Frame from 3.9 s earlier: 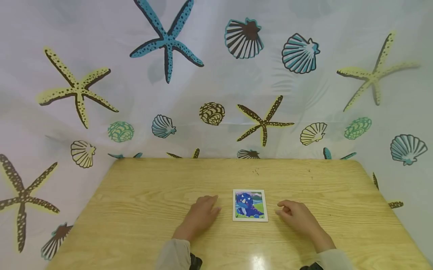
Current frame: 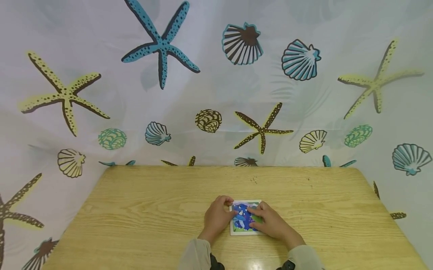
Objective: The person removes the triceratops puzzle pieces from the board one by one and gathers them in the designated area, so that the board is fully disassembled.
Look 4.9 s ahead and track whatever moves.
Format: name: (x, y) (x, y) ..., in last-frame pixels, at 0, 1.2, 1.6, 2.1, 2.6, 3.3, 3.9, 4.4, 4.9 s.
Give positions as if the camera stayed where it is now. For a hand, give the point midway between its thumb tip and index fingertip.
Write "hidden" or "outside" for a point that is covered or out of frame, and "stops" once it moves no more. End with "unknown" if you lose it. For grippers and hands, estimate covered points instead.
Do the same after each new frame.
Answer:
blue and pink corner puzzle piece: (237, 208) (217, 204) (202, 205) (194, 207) stops
left hand: (222, 199) (203, 193) (189, 195) (182, 196) (180, 198) (186, 194) (224, 200) (227, 201) (227, 202)

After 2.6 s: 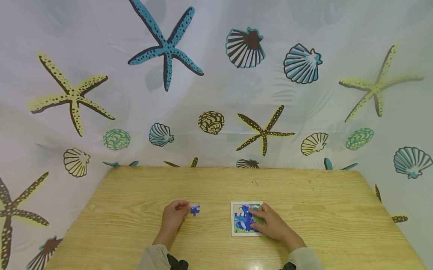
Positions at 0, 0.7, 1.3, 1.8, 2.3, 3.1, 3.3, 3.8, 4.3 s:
left hand: (182, 198) (188, 195) (226, 201) (229, 202) (229, 203) (230, 203) (230, 203) (229, 200) (226, 199)

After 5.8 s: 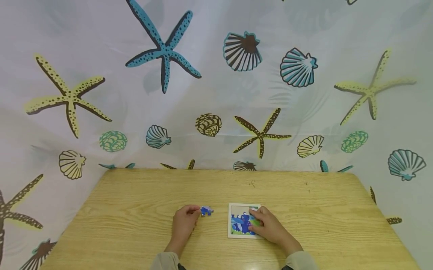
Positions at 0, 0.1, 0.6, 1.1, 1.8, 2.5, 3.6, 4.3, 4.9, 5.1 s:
teal mountain corner puzzle piece: (254, 208) (254, 208) (254, 208) (254, 208) (254, 208) (254, 208) (254, 212) (253, 212) (264, 209) (274, 209)
left hand: (191, 202) (191, 202) (193, 202) (212, 205) (222, 209) stops
right hand: (234, 209) (234, 209) (234, 209) (234, 209) (234, 209) (241, 201) (239, 203) (239, 202) (250, 196) (259, 197)

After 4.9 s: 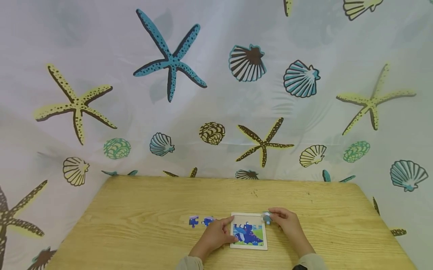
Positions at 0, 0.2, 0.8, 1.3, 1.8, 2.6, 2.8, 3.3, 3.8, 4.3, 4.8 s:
teal mountain corner puzzle piece: (267, 218) (277, 218) (285, 221) stops
right hand: (253, 204) (262, 205) (269, 208) (271, 205) (246, 204) (227, 215) (227, 217) (227, 219) (228, 218) (228, 216) (229, 213)

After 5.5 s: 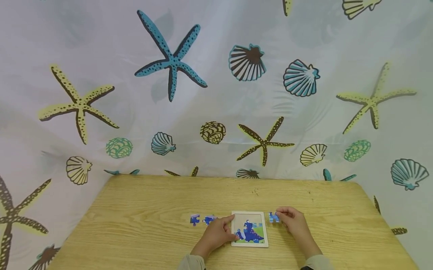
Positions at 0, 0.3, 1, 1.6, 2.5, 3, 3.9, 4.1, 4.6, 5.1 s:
light blue puzzle piece: (275, 218) (292, 220) (300, 222) stops
right hand: (259, 204) (275, 206) (282, 208) (283, 208) (262, 206) (242, 209) (233, 217) (233, 217) (233, 217) (235, 214)

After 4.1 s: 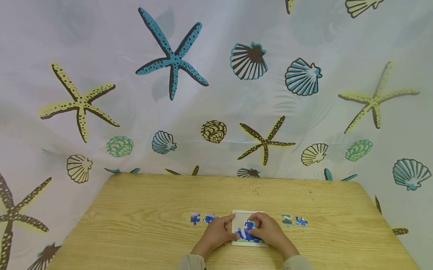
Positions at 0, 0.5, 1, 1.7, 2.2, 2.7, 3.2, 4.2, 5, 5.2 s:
dark blue puzzle piece: (249, 226) (249, 225) (248, 225) (251, 224) (281, 219) (312, 223) (315, 223) stops
right hand: (234, 216) (234, 216) (236, 213) (239, 212) (267, 207) (293, 211) (298, 212) (299, 210) (261, 209) (252, 212)

